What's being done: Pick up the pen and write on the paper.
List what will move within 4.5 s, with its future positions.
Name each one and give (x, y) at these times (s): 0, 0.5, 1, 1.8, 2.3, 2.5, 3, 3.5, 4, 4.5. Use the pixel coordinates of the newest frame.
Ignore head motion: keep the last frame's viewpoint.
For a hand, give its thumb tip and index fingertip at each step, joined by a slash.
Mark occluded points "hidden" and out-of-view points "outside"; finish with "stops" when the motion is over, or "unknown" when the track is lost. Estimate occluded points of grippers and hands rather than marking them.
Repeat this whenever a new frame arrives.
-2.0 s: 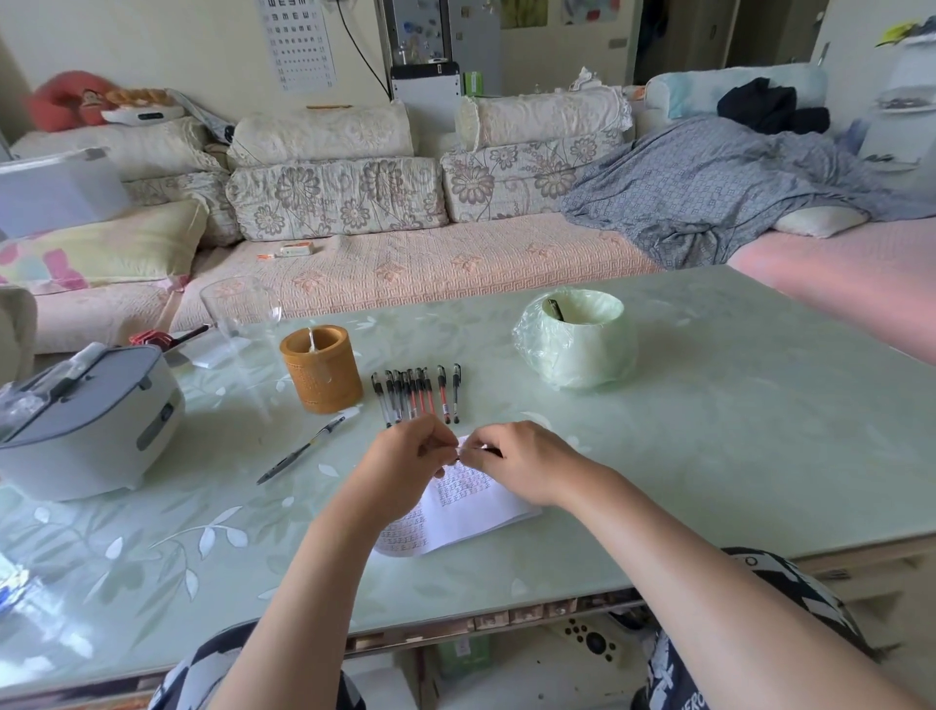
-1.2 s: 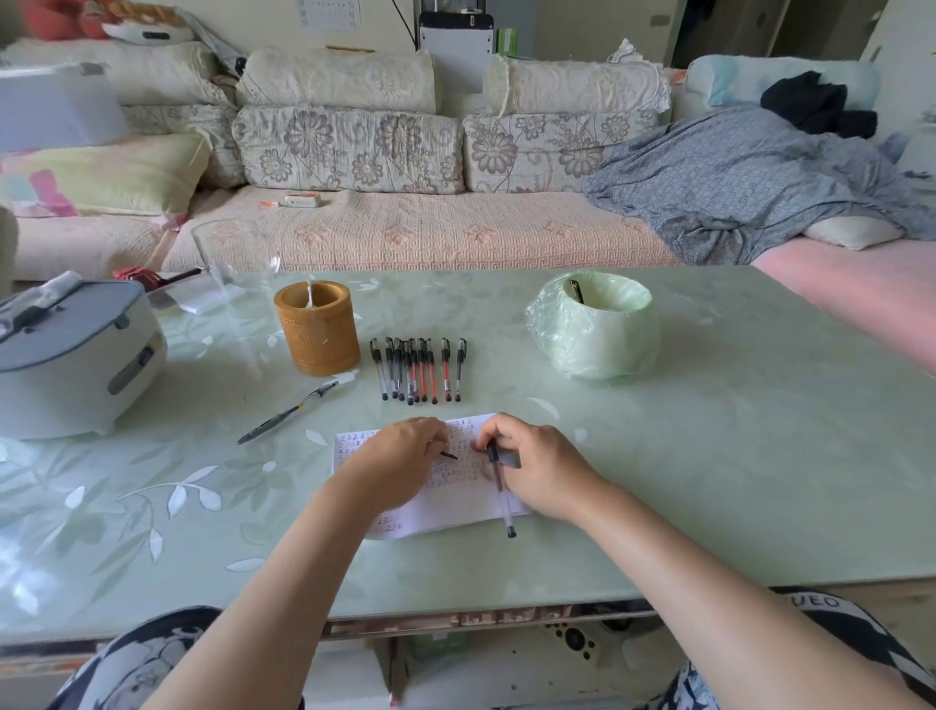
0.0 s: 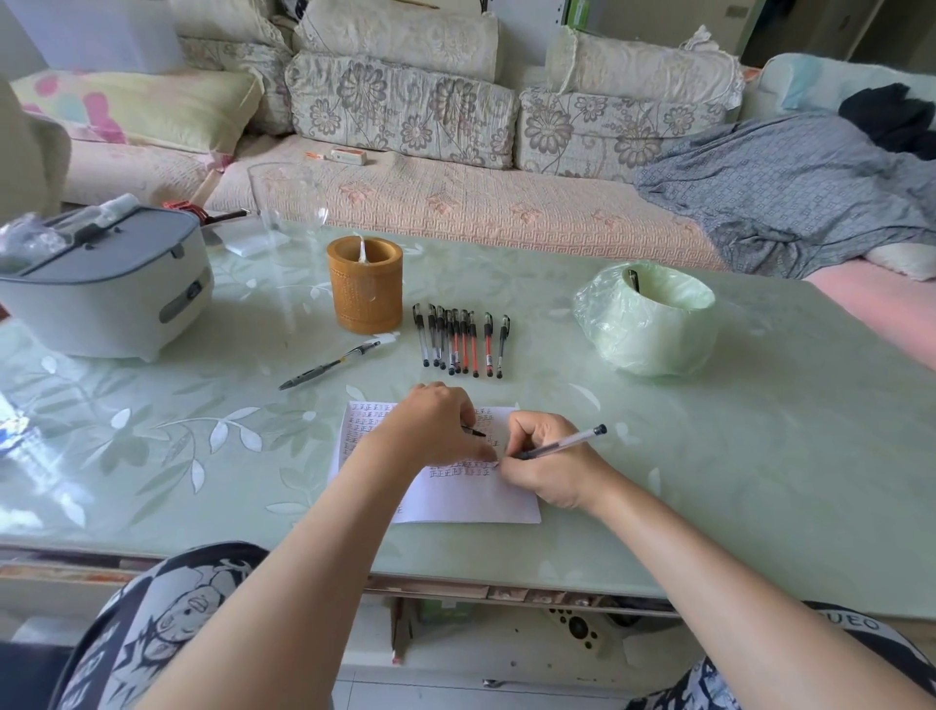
clear gel pen with black grip: (556, 445) (551, 457) (554, 459) (554, 457) (564, 444) (555, 432) (544, 434) (534, 427) (561, 440) (528, 422)
pen cap with black clip: (474, 432) (473, 432) (473, 431) (472, 431) (473, 431) (469, 429) (476, 422) (487, 424) (497, 419) (506, 415)
left hand: (498, 455)/(473, 419) (497, 453)/(472, 418) (496, 454)/(473, 417) (496, 455)/(473, 418) (494, 454)/(473, 420) (468, 440)/(468, 418) (456, 410)/(466, 415) (466, 412)/(474, 416) (517, 445)/(500, 460) (490, 402)/(480, 416)
right hand: (502, 464)/(515, 461) (504, 471)/(515, 467) (504, 473)/(517, 468) (505, 472)/(517, 469) (509, 463)/(525, 459) (505, 442)/(507, 437) (531, 413)/(517, 396) (518, 428)/(501, 418) (487, 459)/(550, 455) (509, 438)/(504, 407)

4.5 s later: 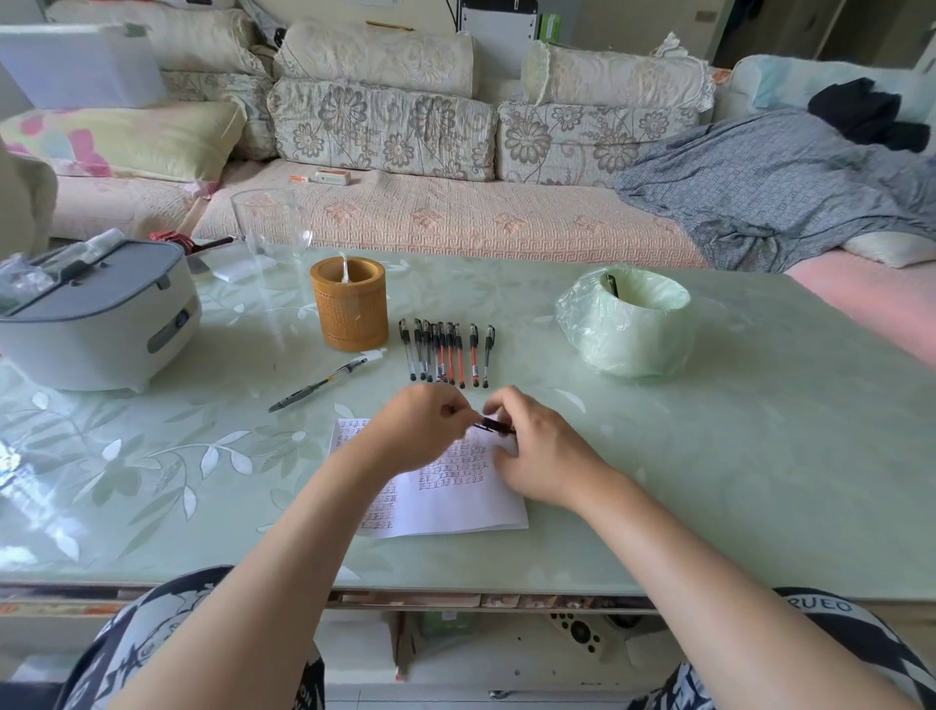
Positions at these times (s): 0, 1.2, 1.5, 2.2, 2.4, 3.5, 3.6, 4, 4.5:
clear gel pen with black grip: (509, 430) (494, 361) stops
pen cap with black clip: (490, 425) (496, 339) stops
grey patterned retractable pen: (319, 384) (320, 385) (340, 385) (435, 388) (458, 389) (544, 415) (538, 411) (538, 419) (537, 446)
left hand: (474, 413)/(465, 427) (338, 374)/(366, 360) (369, 367)/(384, 364) (438, 401)/(442, 383) (437, 410)/(445, 409) (478, 460)/(478, 413) (476, 459)/(477, 415) (467, 462)/(465, 422) (490, 463)/(478, 427)
right hand: (495, 446)/(489, 416) (500, 371)/(508, 388) (497, 367)/(494, 360) (453, 390)/(449, 390) (484, 390)/(478, 386) (519, 378)/(505, 363) (529, 378)/(501, 374) (497, 437)/(500, 436) (493, 468)/(507, 465)

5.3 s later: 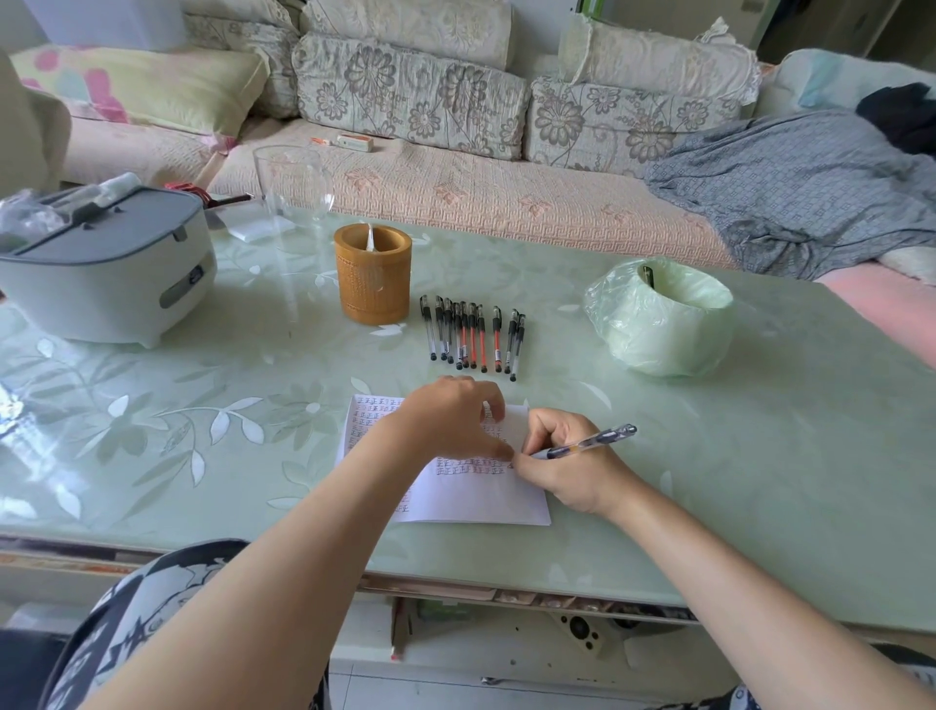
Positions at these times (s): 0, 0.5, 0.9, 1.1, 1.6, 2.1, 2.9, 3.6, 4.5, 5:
grey patterned retractable pen: (576, 447) (574, 449) (576, 449) (573, 449) (575, 451) (581, 429) (488, 344) (421, 322) hidden hidden
bunch of red and black pens: (480, 337) (480, 337) (480, 337) (480, 337) (480, 337) (480, 337) (480, 337) (480, 337) (462, 320) (464, 323)
left hand: (513, 455)/(498, 414) (513, 453)/(498, 415) (513, 454)/(498, 415) (514, 454)/(499, 414) (515, 454)/(499, 413) (512, 449)/(500, 414) (473, 347)/(507, 343) (392, 317)/(399, 324) (440, 357)/(448, 325) (444, 368)/(458, 335)
right hand: (504, 455)/(540, 460) (509, 460)/(541, 461) (513, 463)/(540, 463) (518, 467)/(540, 463) (514, 468)/(536, 465) (517, 445)/(537, 440) (485, 347)/(518, 399) (507, 351)/(497, 331) (465, 347)/(479, 350) (486, 352)/(489, 332)

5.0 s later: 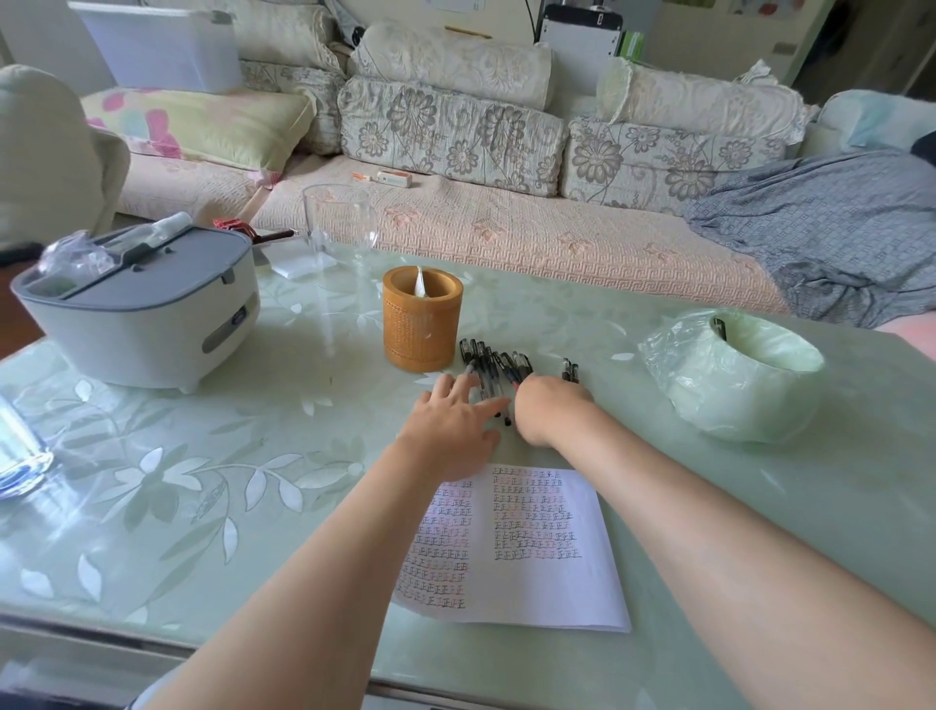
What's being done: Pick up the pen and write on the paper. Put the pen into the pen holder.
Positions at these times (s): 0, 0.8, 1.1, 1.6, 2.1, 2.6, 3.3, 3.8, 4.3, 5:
bunch of red and black pens: (521, 378) (520, 349) (470, 378) (424, 387) (389, 375) (408, 376) (445, 218) (411, 248) (399, 261) (400, 267)
left hand: (497, 426)/(511, 388) (483, 358)/(460, 318) (470, 307)/(462, 292) (451, 337)/(440, 333) (403, 332)/(416, 305) (383, 326)/(398, 301) (377, 285)/(373, 261) (391, 300)/(390, 266) (395, 299)/(388, 265) (419, 310)/(422, 315)
right hand: (541, 408)/(542, 385) (520, 361)/(517, 375) (465, 397)/(456, 405) (409, 403)/(400, 389) (386, 380)/(380, 376) (403, 372)/(389, 367) (449, 220)/(441, 209) (403, 248)/(413, 250) (395, 257)/(408, 219) (484, 318)/(475, 294)

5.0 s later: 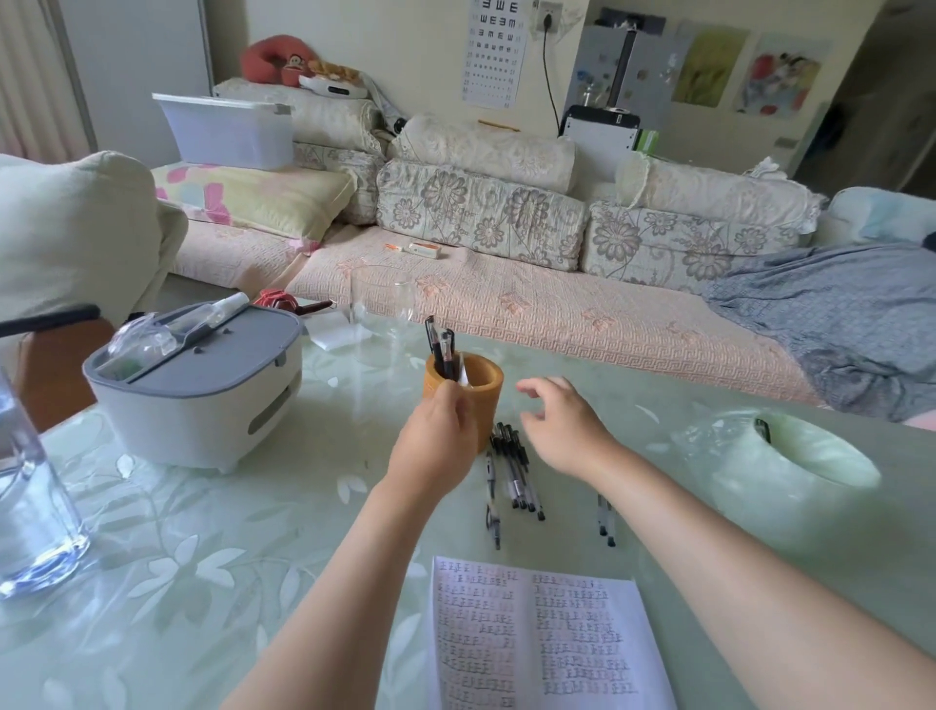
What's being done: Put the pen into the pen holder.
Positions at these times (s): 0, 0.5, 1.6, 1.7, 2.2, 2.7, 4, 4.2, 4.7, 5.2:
bunch of black pens: (521, 470) (521, 470) (557, 479) (560, 479) (564, 451) (561, 462) (505, 336) (488, 358) (478, 357) (478, 357)
left hand: (465, 402)/(466, 406) (532, 500)/(539, 464) (519, 485)/(526, 471) (512, 481)/(521, 459) (556, 407)/(556, 353) (561, 422)/(578, 385) (451, 391)/(452, 368) (450, 392)/(450, 369) (455, 399)/(451, 378) (458, 481)/(488, 463)
right hand: (527, 411)/(517, 384) (591, 494)/(587, 464) (586, 514)/(574, 480) (590, 511)/(576, 483) (553, 464)/(536, 455) (545, 479)/(524, 456) (491, 338)/(494, 340) (475, 368)/(488, 370) (476, 379)/(501, 350) (491, 472)/(504, 450)

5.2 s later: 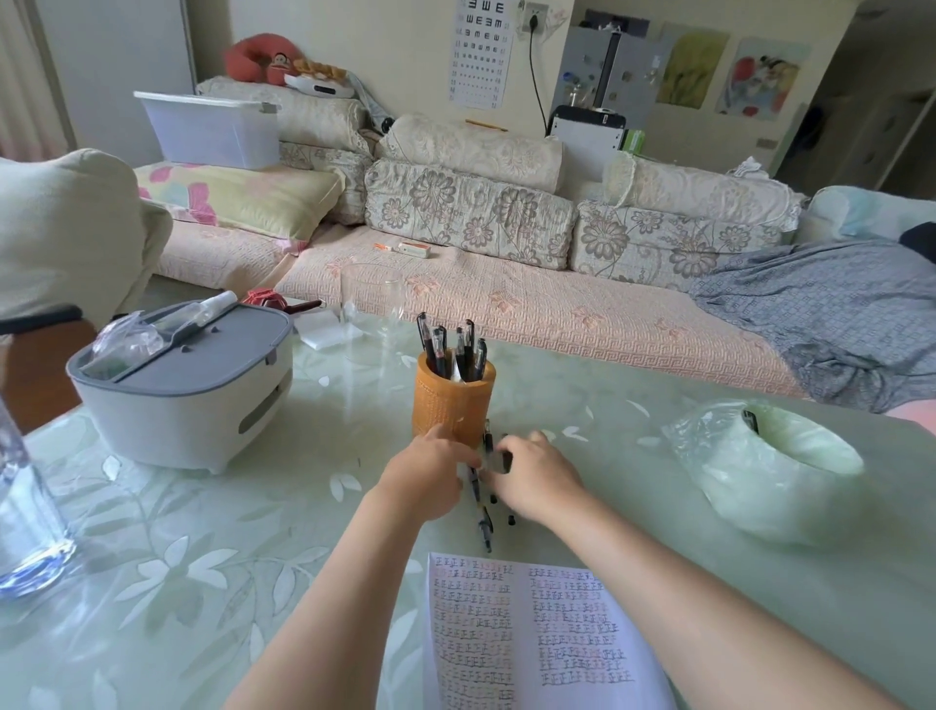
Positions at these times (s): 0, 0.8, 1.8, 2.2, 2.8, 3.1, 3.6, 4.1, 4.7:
grey patterned retractable pen: (480, 505) (515, 515) (524, 448) (505, 451) (532, 346) (502, 310) hidden hidden hidden
small bunch of black and grey pens: (502, 474) (536, 485) (537, 446) (516, 453) (541, 351) (504, 314) (484, 344) (471, 340) (473, 347)
left hand: (451, 477)/(480, 458) (498, 497)/(505, 486) (508, 408)/(506, 394) (521, 410)/(539, 390) (468, 377)/(481, 362) (447, 369)/(431, 324) (433, 349)/(417, 298) (425, 332)/(423, 311) (432, 336)/(428, 309)
right hand: (483, 467)/(496, 446) (558, 495)/(555, 491) (519, 428)/(513, 437) (494, 448)/(492, 436) (537, 341)/(527, 333) (503, 304)/(497, 298) (473, 353)/(480, 350) (456, 336)/(467, 366) (471, 358)/(476, 298)

